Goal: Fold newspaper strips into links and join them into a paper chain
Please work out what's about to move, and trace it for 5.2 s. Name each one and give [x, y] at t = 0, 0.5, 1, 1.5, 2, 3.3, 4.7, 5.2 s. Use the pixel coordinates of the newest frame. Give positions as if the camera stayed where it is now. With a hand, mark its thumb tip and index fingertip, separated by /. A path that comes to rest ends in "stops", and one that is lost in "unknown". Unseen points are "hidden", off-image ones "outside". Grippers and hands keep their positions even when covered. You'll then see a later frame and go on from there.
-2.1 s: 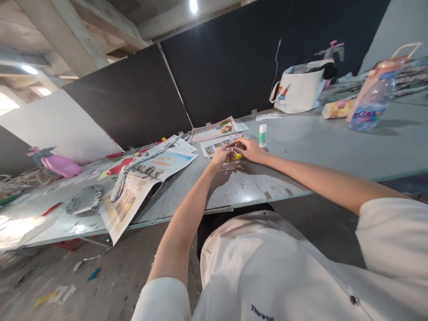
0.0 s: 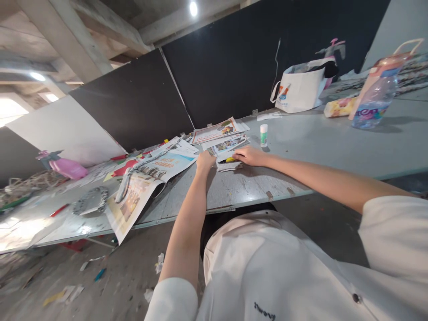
short folded newspaper chain: hidden hidden hidden [220, 153] [223, 151] [231, 145] [230, 147] [226, 148]
left hand: [213, 158]/[211, 156] [215, 158]/[215, 157] [215, 149]/[216, 147] [222, 147]/[220, 148] [224, 149]/[224, 145] [234, 148]/[230, 148] [230, 147]/[230, 147] [224, 145]/[220, 145]
right hand: [232, 157]/[237, 161] [233, 154]/[227, 153] [231, 156]/[229, 155] [232, 155]/[232, 155] [230, 158]/[234, 160] [232, 147]/[235, 149] [232, 148]/[236, 152] [232, 149]/[237, 153]

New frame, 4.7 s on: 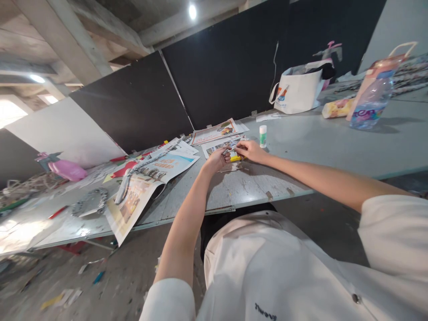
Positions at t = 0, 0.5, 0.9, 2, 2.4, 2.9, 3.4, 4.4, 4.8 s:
short folded newspaper chain: [230, 148] [226, 149] [228, 148] [222, 146] [220, 141] [222, 143] [223, 143] [224, 142] [221, 141]
left hand: [230, 148]/[230, 148] [224, 146]/[220, 146] [228, 149]/[223, 146] [218, 141]/[216, 147] [212, 136]/[213, 140] [221, 139]/[214, 144] [225, 143]/[223, 145] [224, 140]/[222, 146] [219, 139]/[219, 144]
right hand: [232, 149]/[236, 153] [232, 150]/[237, 154] [232, 149]/[237, 154] [230, 142]/[236, 148] [219, 134]/[226, 139] [223, 137]/[226, 140] [223, 140]/[225, 144] [222, 139]/[228, 145] [222, 137]/[225, 144]

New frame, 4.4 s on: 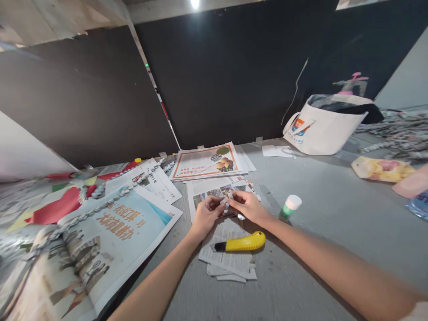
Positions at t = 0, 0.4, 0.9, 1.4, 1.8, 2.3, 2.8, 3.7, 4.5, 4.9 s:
left hand: [228, 204]/[222, 203] [220, 200]/[217, 198] [219, 199]/[215, 197] [221, 203]/[218, 199] [223, 203]/[216, 200] [226, 206]/[220, 205] [223, 203]/[223, 199] [221, 199]/[220, 194] stops
right hand: [225, 199]/[232, 206] [226, 201]/[228, 207] [226, 201]/[229, 208] [226, 201]/[229, 207] [227, 200]/[227, 205] [225, 201]/[229, 204] [224, 202]/[226, 203] [226, 202]/[225, 205] stops

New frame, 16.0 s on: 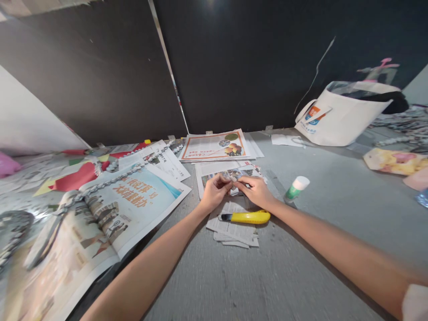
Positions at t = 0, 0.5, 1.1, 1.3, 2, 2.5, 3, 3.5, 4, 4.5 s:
short folded newspaper chain: [233, 185] [230, 182] [228, 180] [216, 175] [216, 174] [216, 174] [212, 172] [218, 175] hidden hidden
cut newspaper strip: [231, 221] [231, 221] [231, 221] [230, 218] [228, 214] [228, 213] [232, 184] [239, 182] [238, 193] [229, 175]
left hand: [237, 183]/[226, 186] [235, 183]/[223, 185] [231, 178]/[225, 175] [220, 170]/[215, 172] [218, 169]/[215, 172] [217, 168]/[214, 172] [214, 167]/[211, 171] [225, 177]/[220, 168] [231, 180]/[225, 178] unknown
right hand: [233, 182]/[238, 191] [232, 182]/[234, 180] [231, 183]/[233, 181] [225, 197]/[230, 193] [228, 194]/[229, 195] [227, 198]/[229, 196] [240, 175]/[241, 177] [248, 167]/[250, 169] [236, 176]/[237, 177] [235, 176]/[239, 181]

